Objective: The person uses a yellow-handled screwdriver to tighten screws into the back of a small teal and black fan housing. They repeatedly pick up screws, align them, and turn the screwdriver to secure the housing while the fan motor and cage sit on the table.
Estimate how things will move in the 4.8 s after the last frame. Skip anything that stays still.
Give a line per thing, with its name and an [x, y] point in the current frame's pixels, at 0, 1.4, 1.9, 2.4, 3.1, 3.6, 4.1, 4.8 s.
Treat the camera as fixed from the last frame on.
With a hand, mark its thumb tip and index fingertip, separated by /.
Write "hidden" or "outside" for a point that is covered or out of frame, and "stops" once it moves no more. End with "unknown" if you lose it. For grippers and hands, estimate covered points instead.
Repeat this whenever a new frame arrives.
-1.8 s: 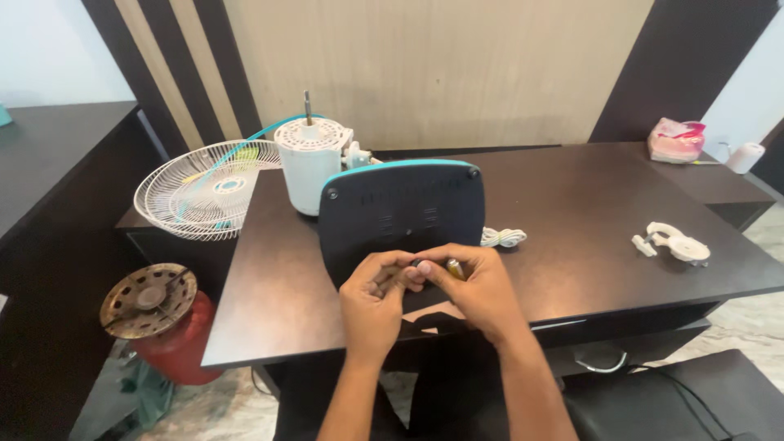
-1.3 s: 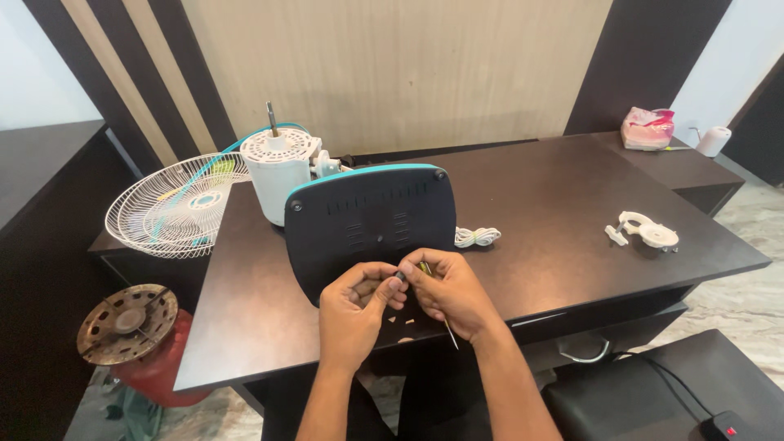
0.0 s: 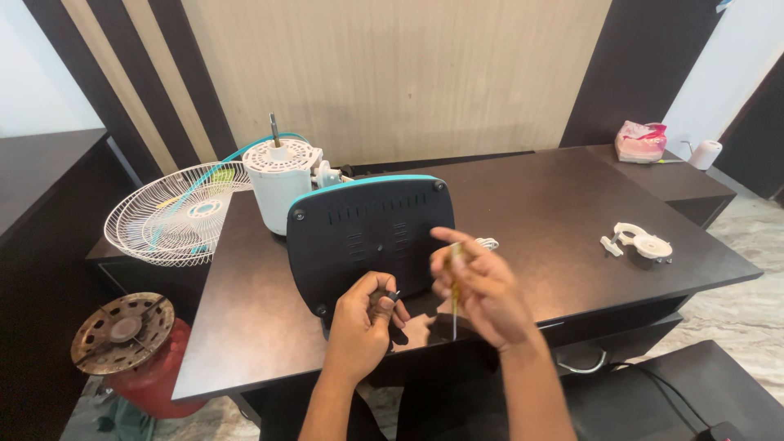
yellow-handled screwdriver: [456, 282] [545, 259] stops
right hand: [454, 261]/[436, 237] [475, 252]/[473, 246] [404, 295]/[400, 290] [405, 289]/[405, 295] [403, 294]/[406, 294] [401, 297]/[399, 289] [411, 289]/[403, 281] [407, 294]/[402, 286]

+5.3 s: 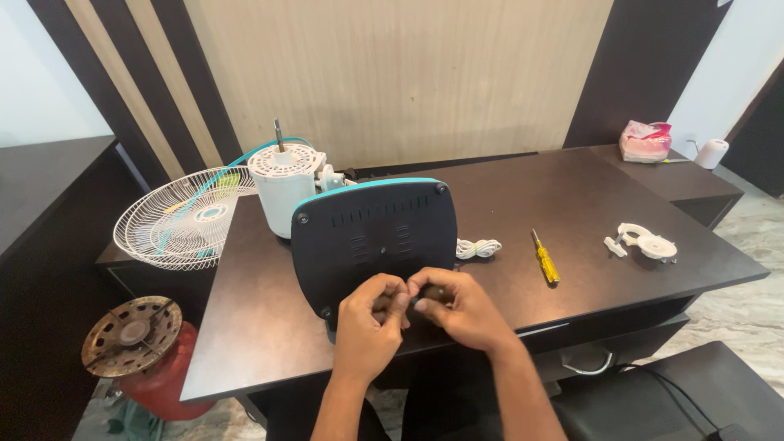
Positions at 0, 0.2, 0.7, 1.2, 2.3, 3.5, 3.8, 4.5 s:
small black rubber foot with screw: [412, 300] [468, 267] [449, 278] [444, 277] hidden hidden hidden hidden
left hand: [409, 291]/[411, 294] [416, 294]/[409, 288] [419, 299]/[414, 300] [420, 299]/[417, 302] [431, 298]/[427, 291] [458, 237]/[460, 225] [456, 248]/[455, 240] [440, 251]/[443, 238]
right hand: [416, 306]/[411, 297] [469, 274]/[466, 269] [456, 283]/[453, 273] [450, 281]/[452, 271] [447, 277]/[454, 253] [455, 279]/[456, 259] [454, 275]/[458, 258] [456, 273]/[460, 243]

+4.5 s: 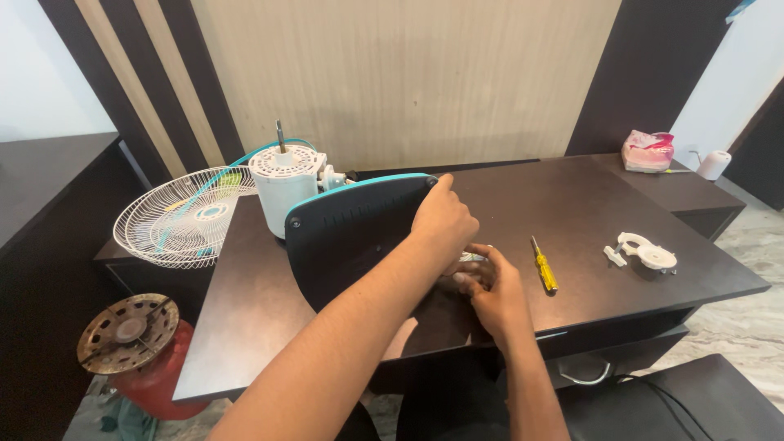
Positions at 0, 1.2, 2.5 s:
yellow-handled screwdriver: [544, 267] [544, 267] [478, 303]
left hand: [440, 255]/[444, 242] [429, 266]/[442, 248] [425, 268]/[438, 248]
right hand: [456, 278]/[461, 248] [509, 265]/[529, 249] [478, 314]/[484, 291]

